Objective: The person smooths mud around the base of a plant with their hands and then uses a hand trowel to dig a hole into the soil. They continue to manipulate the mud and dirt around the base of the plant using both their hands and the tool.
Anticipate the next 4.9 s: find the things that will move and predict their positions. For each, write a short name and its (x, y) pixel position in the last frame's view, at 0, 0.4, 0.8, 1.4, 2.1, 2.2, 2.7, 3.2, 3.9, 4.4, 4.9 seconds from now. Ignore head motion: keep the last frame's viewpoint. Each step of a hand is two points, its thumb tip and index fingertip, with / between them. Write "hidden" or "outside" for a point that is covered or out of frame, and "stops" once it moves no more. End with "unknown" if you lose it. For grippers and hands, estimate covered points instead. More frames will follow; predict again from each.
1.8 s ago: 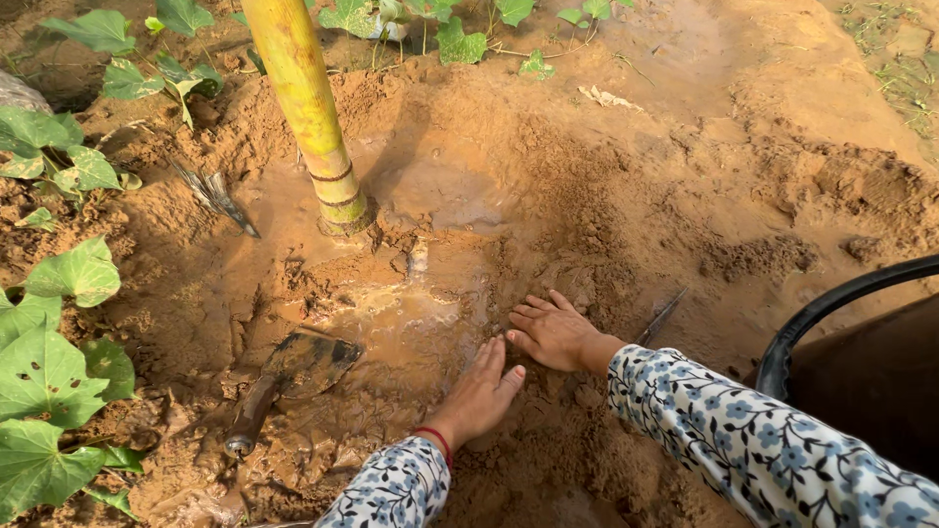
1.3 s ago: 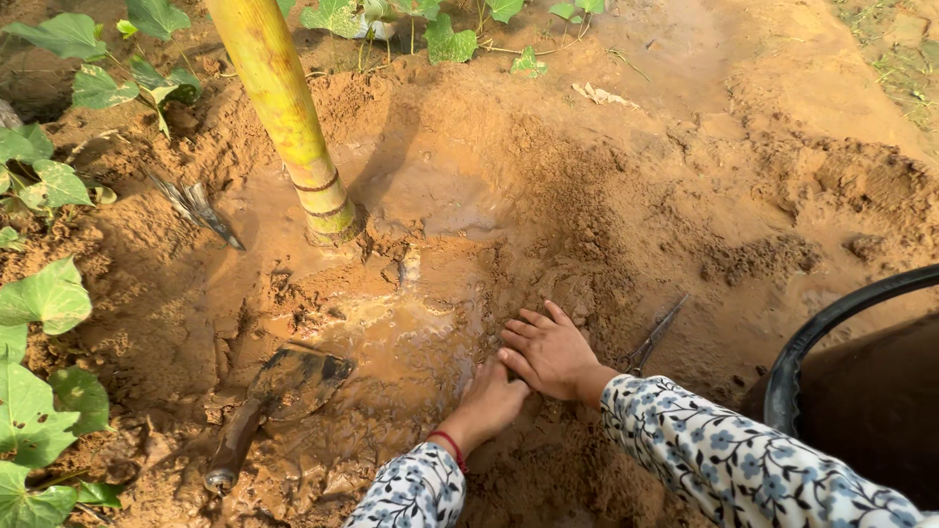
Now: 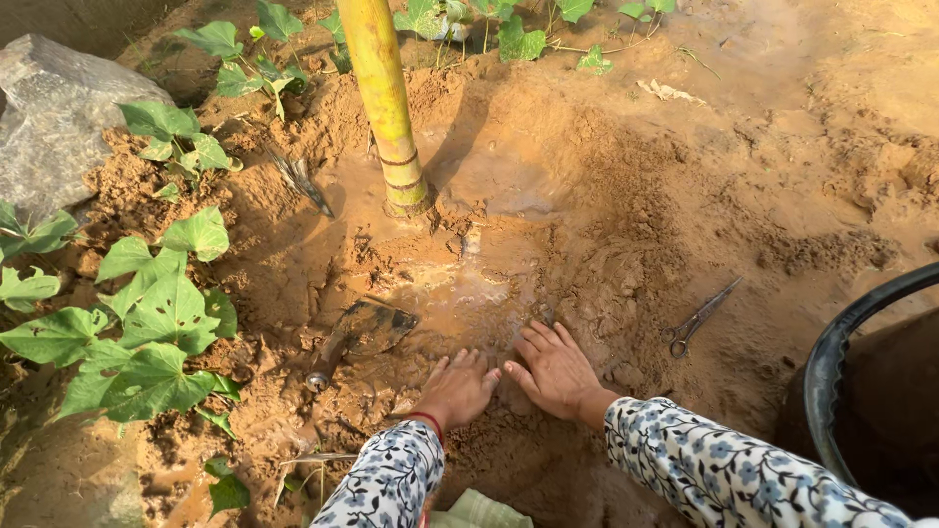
left hand: (496, 372)/(483, 356) (474, 374)/(458, 349) (464, 387)/(443, 357) (426, 391)/(401, 358) (447, 409)/(426, 362) (468, 401)/(444, 349) (507, 380)/(487, 346) (550, 362)/(528, 323) (606, 323)/(566, 299) (609, 285)/(575, 276) (601, 274)/(578, 269)
right hand: (508, 365)/(519, 339) (489, 379)/(505, 354) (474, 415)/(482, 365) (458, 444)/(450, 383) (483, 451)/(481, 381) (487, 448)/(488, 372) (508, 428)/(517, 353) (549, 424)/(571, 341) (561, 389)/(585, 321) (566, 349)/(604, 288) (577, 327)/(599, 271)

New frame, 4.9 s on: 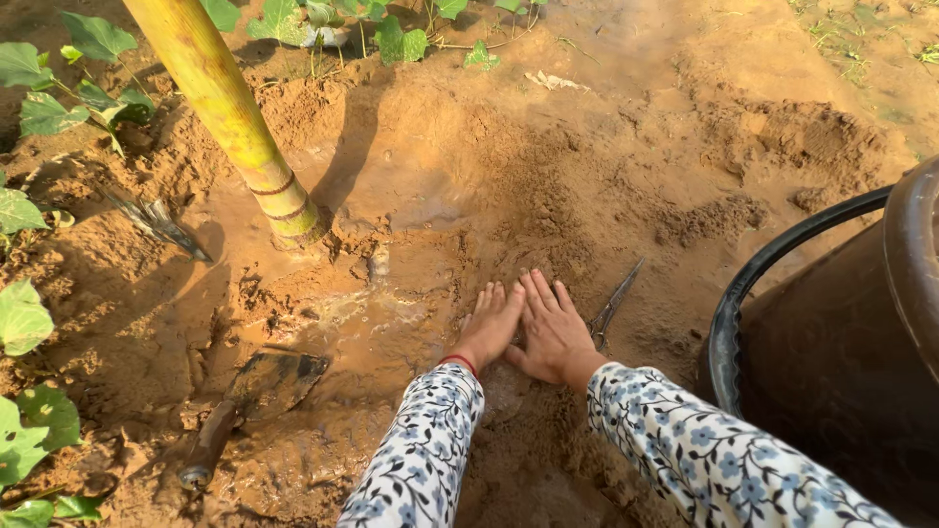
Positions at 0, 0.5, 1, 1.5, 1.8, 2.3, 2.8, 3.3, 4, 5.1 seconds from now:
left hand: (518, 288)/(497, 282) (497, 312)/(482, 307) (441, 313)/(412, 298) (464, 305)/(466, 309) (484, 343)/(477, 331) (440, 430)/(424, 389) (421, 409)/(413, 391) (435, 475)/(401, 408) (410, 425)/(398, 399) (403, 415)/(383, 375)
right hand: (499, 349)/(516, 284) (491, 354)/(508, 307) (453, 361)/(470, 313) (461, 358)/(476, 306) (468, 368)/(474, 323) (420, 444)/(426, 383) (392, 483)/(412, 396) (422, 514)/(413, 390) (399, 467)/(408, 389) (399, 465)/(417, 395)

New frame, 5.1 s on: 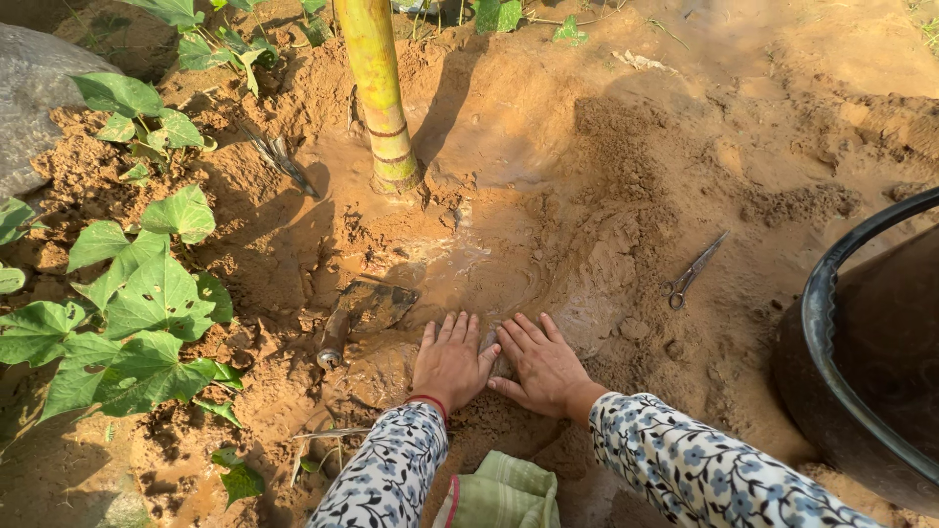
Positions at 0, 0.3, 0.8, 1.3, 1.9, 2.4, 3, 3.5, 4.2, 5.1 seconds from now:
left hand: (492, 341)/(470, 310) (492, 349)/(470, 317) (498, 353)/(476, 324) (463, 346)/(447, 318) (453, 354)/(419, 330) (447, 335)/(422, 315) (468, 328)/(452, 313) (477, 334)/(459, 312) (520, 369)/(500, 334) (522, 325)/(508, 307)
right hand: (490, 382)/(503, 327) (486, 385)/(496, 329) (492, 388)/(500, 335) (459, 362)/(460, 325) (467, 418)/(449, 339) (453, 401)/(452, 325) (471, 378)/(478, 314) (485, 387)/(482, 316) (493, 321)/(490, 321) (489, 289)/(492, 291)

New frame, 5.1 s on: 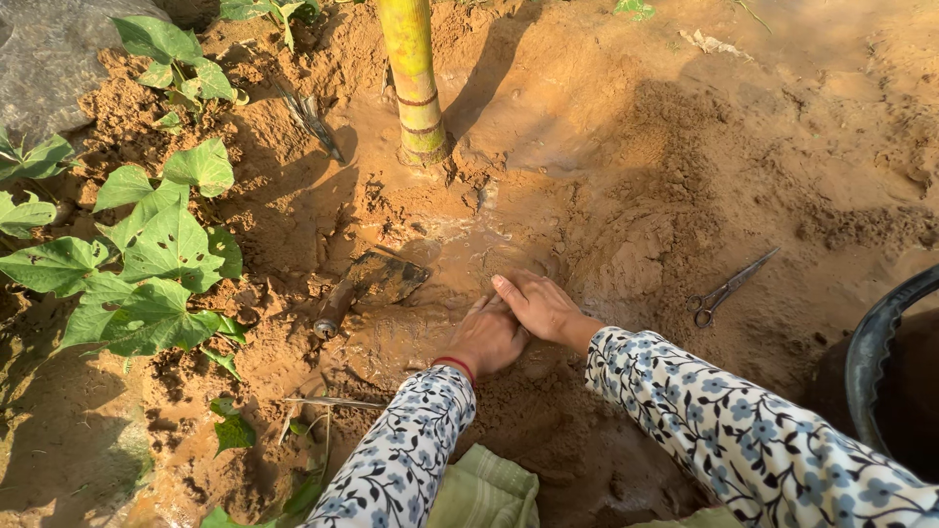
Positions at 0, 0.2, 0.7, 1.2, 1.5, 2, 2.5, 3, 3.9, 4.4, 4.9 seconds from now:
left hand: (528, 319)/(520, 298) (523, 325)/(514, 310) (471, 324)/(464, 298) (467, 316)/(454, 300) (452, 302)/(438, 286) (444, 311)/(425, 289) (454, 317)/(431, 286) (463, 308)/(446, 290) (474, 319)/(466, 298) (454, 309)/(445, 298) (445, 304)/(438, 290)
right hand: (499, 278)/(506, 279) (498, 292)/(503, 290) (472, 330)/(479, 306) (461, 325)/(475, 310) (455, 337)/(473, 293) (461, 358)/(475, 307) (460, 370)/(480, 303) (451, 360)/(468, 298) (462, 359)/(477, 295) (447, 346)/(466, 300) (443, 353)/(457, 300)

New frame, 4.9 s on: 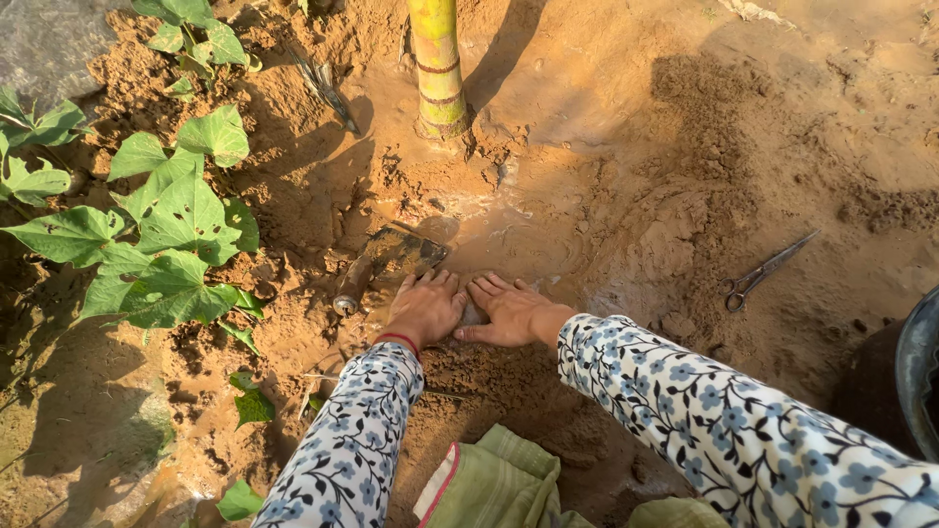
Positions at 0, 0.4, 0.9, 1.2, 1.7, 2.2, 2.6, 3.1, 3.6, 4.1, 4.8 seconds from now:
left hand: (460, 285)/(452, 270) (469, 295)/(458, 272) (494, 316)/(471, 276) (504, 362)/(477, 282) (516, 375)/(483, 286) (538, 331)/(500, 276) (492, 274)/(492, 269) (517, 288)/(507, 290) (524, 308)/(513, 306) (538, 324)/(518, 291) (540, 299)/(524, 291)
right hand: (457, 334)/(471, 281) (463, 342)/(479, 287) (491, 379)/(495, 289) (509, 371)/(497, 289) (517, 352)/(507, 286) (509, 304)/(515, 271) (526, 286)/(519, 264) (541, 295)/(529, 285) (548, 307)/(533, 301) (498, 290)/(510, 276) (522, 256)/(547, 295)

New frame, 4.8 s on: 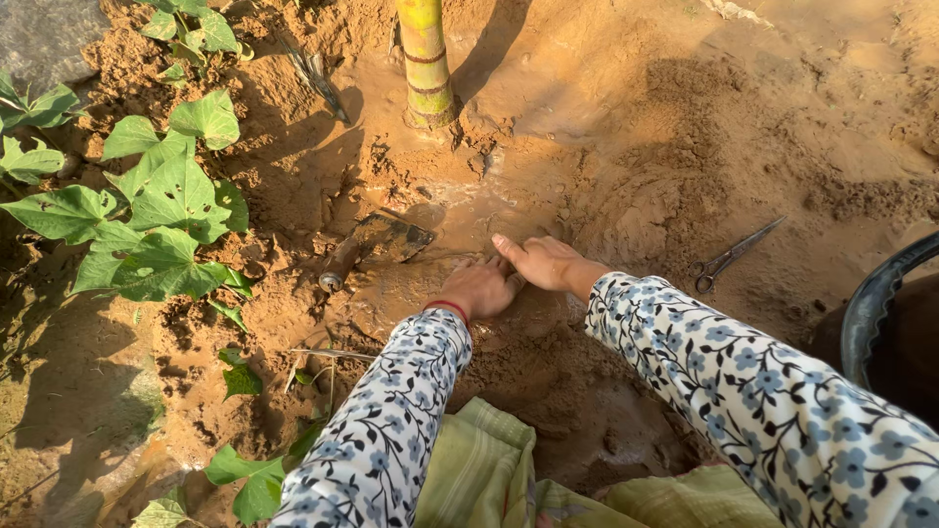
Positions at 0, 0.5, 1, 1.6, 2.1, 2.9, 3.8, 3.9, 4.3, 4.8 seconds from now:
left hand: (516, 279)/(503, 274) (514, 287)/(504, 263) (479, 276)/(466, 253) (444, 271)/(425, 255) (450, 259)/(447, 250) (456, 269)/(450, 273) (453, 273)/(449, 269) (454, 268)/(446, 272) (468, 263)/(453, 258) (484, 268)/(464, 257)
right hand: (499, 238)/(525, 278) (494, 269)/(505, 254) (480, 282)/(495, 265) (462, 287)/(471, 266) (458, 270)/(464, 245) (462, 280)/(459, 266) (450, 300)/(461, 266) (452, 308)/(461, 276) (458, 310)/(470, 263) (451, 323)/(472, 266)

